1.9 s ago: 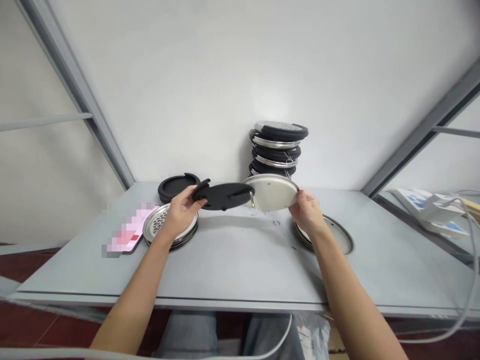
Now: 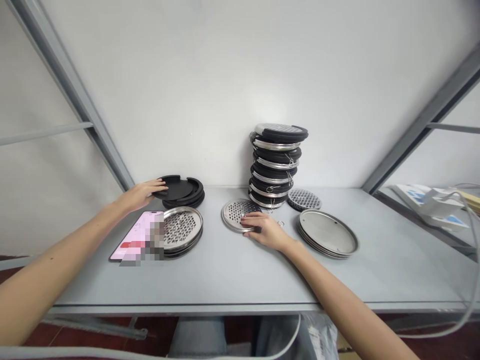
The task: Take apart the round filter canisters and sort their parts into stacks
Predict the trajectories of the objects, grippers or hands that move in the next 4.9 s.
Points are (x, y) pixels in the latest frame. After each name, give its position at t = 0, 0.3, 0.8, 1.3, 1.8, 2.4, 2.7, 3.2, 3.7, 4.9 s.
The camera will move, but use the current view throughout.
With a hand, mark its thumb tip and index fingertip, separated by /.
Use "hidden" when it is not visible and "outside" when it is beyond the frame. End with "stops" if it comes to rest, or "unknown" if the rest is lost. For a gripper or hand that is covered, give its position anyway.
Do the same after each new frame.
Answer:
left hand: (162, 195)/(167, 190) (158, 193)/(168, 189) (158, 198)/(171, 184) (173, 180)/(167, 176) (171, 186)/(173, 177) (204, 183)/(205, 176) (250, 220)/(245, 203) (244, 238)/(234, 204) (245, 236)/(238, 211) (244, 236)/(239, 211)
right hand: (245, 234)/(238, 225) (245, 234)/(239, 225) (233, 218)/(228, 209) (198, 198)/(197, 184) (191, 202)/(195, 189) (244, 207)/(238, 201) (255, 219)/(251, 208) (250, 231)/(246, 214) (250, 234)/(245, 219) (250, 232)/(245, 219)

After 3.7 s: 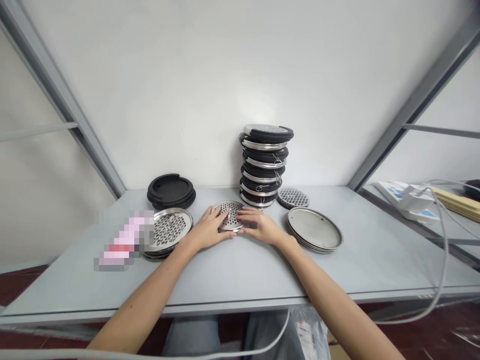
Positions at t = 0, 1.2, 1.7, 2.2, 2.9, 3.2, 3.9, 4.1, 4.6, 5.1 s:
left hand: (235, 234)/(229, 211) (234, 235)/(229, 210) (235, 235)/(229, 210) (236, 234)/(230, 210) (235, 231)/(230, 210) (235, 231)/(231, 210) (235, 227)/(227, 206) (234, 220)/(213, 195) (232, 216)/(215, 193) (232, 214)/(217, 196)
right hand: (240, 233)/(235, 218) (240, 231)/(235, 218) (239, 232)/(235, 219) (238, 234)/(235, 218) (239, 228)/(233, 216) (239, 229)/(232, 217) (239, 223)/(233, 213) (242, 219)/(236, 210) stops

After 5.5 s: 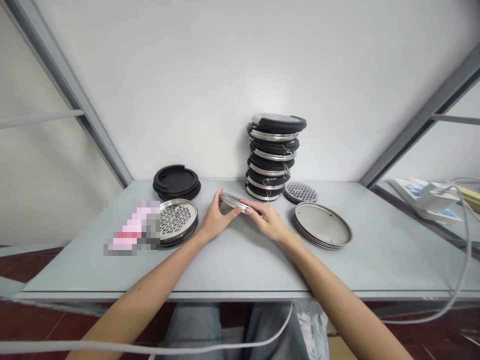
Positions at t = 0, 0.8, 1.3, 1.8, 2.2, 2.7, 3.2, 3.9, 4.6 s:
perforated steel lid with rim: (240, 203) (240, 203) (242, 203) (253, 193) (259, 191) (250, 203) (243, 207) (241, 211) (237, 206)
round steel base tray: (239, 207) (239, 207) (241, 212) (242, 219) (241, 221) (245, 229) stops
thin perforated metal disc: hidden hidden hidden (242, 218) (240, 221) (245, 227) stops
left hand: (239, 208)/(224, 189) (240, 210)/(226, 190) (241, 216)/(226, 188) (238, 237)/(230, 195) (233, 242)/(234, 205) (244, 237)/(226, 186) (247, 235)/(232, 188) (248, 237)/(238, 190) (246, 230)/(231, 184)
right hand: (247, 210)/(238, 201) (247, 211)/(239, 201) (252, 205)/(243, 198) (267, 192)/(257, 187) (276, 189)/(268, 183) (274, 185)/(264, 193) (261, 190)/(251, 192) (259, 192)/(248, 193) (267, 188)/(256, 192)

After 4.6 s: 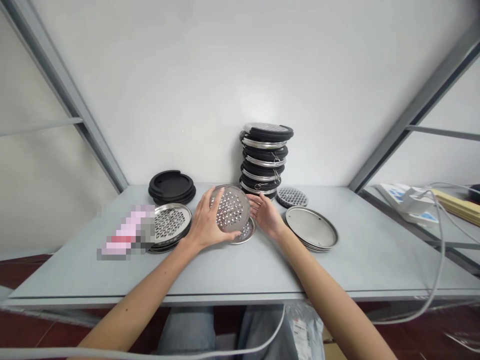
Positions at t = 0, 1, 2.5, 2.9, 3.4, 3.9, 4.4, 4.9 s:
perforated steel lid with rim: (229, 210) hidden (168, 219) stops
round steel base tray: (239, 232) (239, 232) (235, 225) (233, 230) (231, 233) (231, 234) (229, 228) (224, 217)
thin perforated metal disc: (240, 232) (240, 232) (236, 225) (233, 230) (230, 233) (230, 233) (229, 228) (224, 216)
right hand: (259, 192)/(248, 196) (259, 192)/(248, 197) (247, 210)/(241, 208) (260, 206)/(255, 199) (258, 217)/(252, 211) (251, 221)/(245, 215) (270, 222)/(264, 213) (253, 219)/(248, 221)

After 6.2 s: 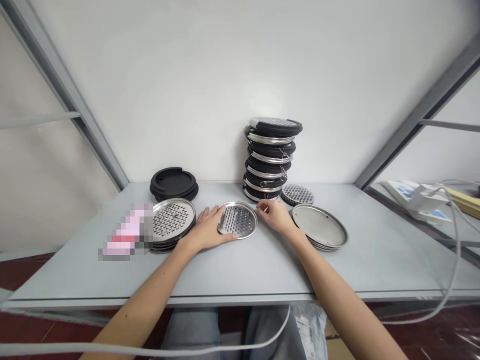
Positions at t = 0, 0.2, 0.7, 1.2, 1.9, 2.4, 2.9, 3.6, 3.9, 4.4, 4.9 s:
round steel base tray: (236, 221) (243, 231) (250, 236) (248, 237) (247, 236) (248, 236) (249, 236) (248, 235) (246, 232) stops
thin perforated metal disc: (236, 221) (243, 231) (250, 236) (248, 237) (247, 236) (249, 236) (249, 236) (248, 235) (246, 232) stops
left hand: (237, 238)/(227, 205) (239, 248)/(235, 209) (240, 247)/(233, 214) (240, 254)/(238, 216) (240, 255)/(237, 218) (242, 253)/(236, 213) (242, 252)/(235, 214) (242, 251)/(234, 213) stops
right hand: (260, 210)/(257, 211) (258, 206)/(255, 207) (255, 208)/(252, 207) (257, 209)/(256, 211) (254, 216)/(251, 218) (254, 217)/(254, 219) (255, 216)/(256, 216) (260, 210)/(259, 210) (263, 209)/(260, 210) (252, 213)/(251, 213) (250, 215)/(249, 217)

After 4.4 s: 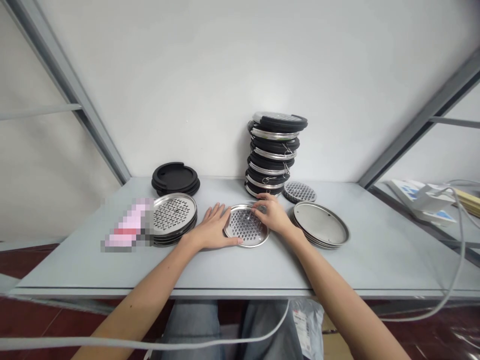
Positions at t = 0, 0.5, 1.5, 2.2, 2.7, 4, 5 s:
thin perforated metal disc: (246, 226) (246, 225) (246, 224) (246, 224) (246, 220) (246, 206) (246, 206)
left hand: (242, 243)/(233, 207) (243, 244)/(234, 206) (242, 244)/(233, 206) (240, 245)/(232, 205) (239, 243)/(233, 204) (244, 230)/(233, 188) (243, 227)/(233, 189)
right hand: (254, 209)/(252, 209) (251, 211)/(250, 213) (253, 203)/(251, 204) (252, 205)/(253, 199) (255, 203)/(257, 198) (261, 193)/(264, 189) (261, 194)/(264, 189)

